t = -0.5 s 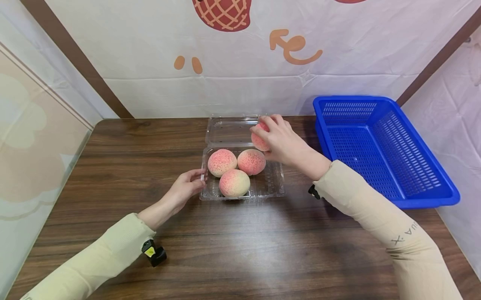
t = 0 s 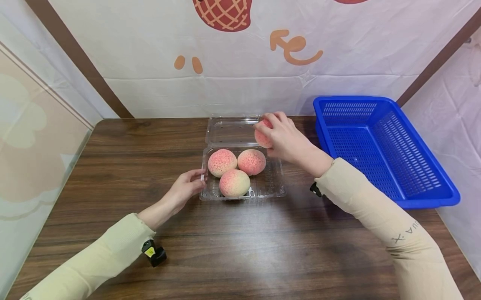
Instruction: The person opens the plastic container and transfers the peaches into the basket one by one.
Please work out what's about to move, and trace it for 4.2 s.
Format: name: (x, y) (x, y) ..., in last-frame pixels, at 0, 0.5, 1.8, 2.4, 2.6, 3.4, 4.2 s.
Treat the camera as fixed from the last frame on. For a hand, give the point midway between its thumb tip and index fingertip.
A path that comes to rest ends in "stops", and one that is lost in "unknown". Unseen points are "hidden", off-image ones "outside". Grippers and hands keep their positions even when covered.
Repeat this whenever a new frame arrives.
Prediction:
pink and yellow peach: (268, 134) (271, 131) (280, 124) (285, 119) (287, 119) (294, 115) (303, 113)
right hand: (253, 139) (256, 136) (264, 130) (269, 124) (270, 123) (278, 119) (287, 118)

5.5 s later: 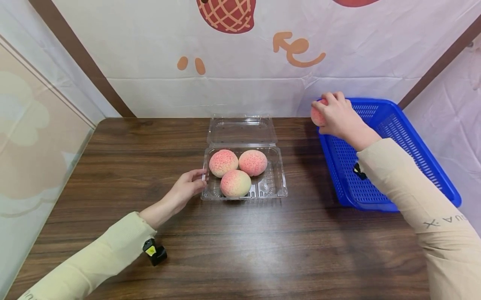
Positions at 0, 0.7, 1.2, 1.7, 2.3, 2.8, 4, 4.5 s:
pink and yellow peach: (323, 113) (332, 113) (336, 114) (339, 116) (340, 119) (342, 123) (340, 132) (339, 134)
right hand: (306, 118) (315, 116) (319, 117) (322, 119) (324, 121) (325, 124) (323, 134) (321, 135)

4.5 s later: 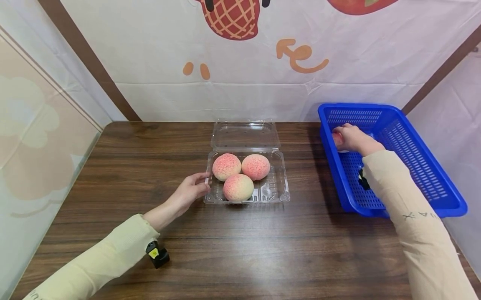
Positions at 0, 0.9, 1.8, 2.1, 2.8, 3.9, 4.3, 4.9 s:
right hand: (324, 140) (326, 138) (328, 130) (329, 128) (328, 122) (323, 118) (321, 118) (316, 119)

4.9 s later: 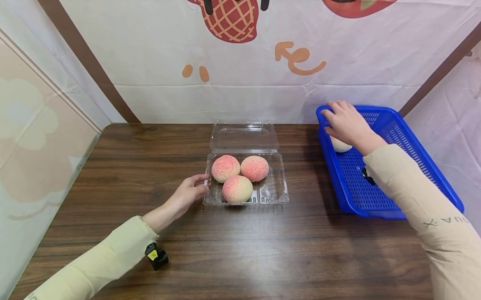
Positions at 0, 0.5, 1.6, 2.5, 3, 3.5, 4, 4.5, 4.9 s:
right hand: (314, 121) (309, 123) (295, 128) (286, 131) (281, 133) (275, 136) (271, 138) (267, 140) (262, 141)

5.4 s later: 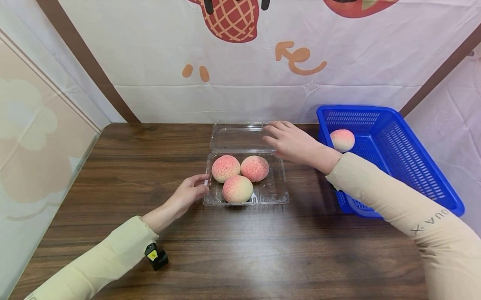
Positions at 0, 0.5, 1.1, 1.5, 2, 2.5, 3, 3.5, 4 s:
right hand: (259, 146) (255, 149) (251, 154) (249, 158) (247, 161) (245, 166) (242, 170) (239, 172) (240, 174)

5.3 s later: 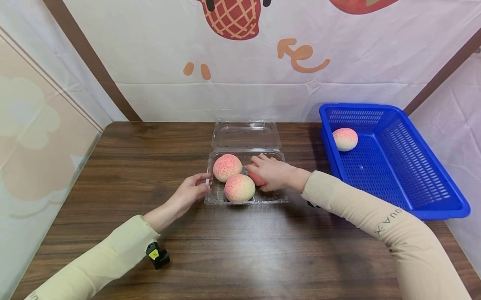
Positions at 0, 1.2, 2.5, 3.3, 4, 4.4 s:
pink and yellow peach: (261, 173) (261, 171) (266, 164) (271, 157) (275, 154) (277, 152)
right hand: (244, 178) (246, 178) (251, 169) (256, 163) (259, 159) (260, 158)

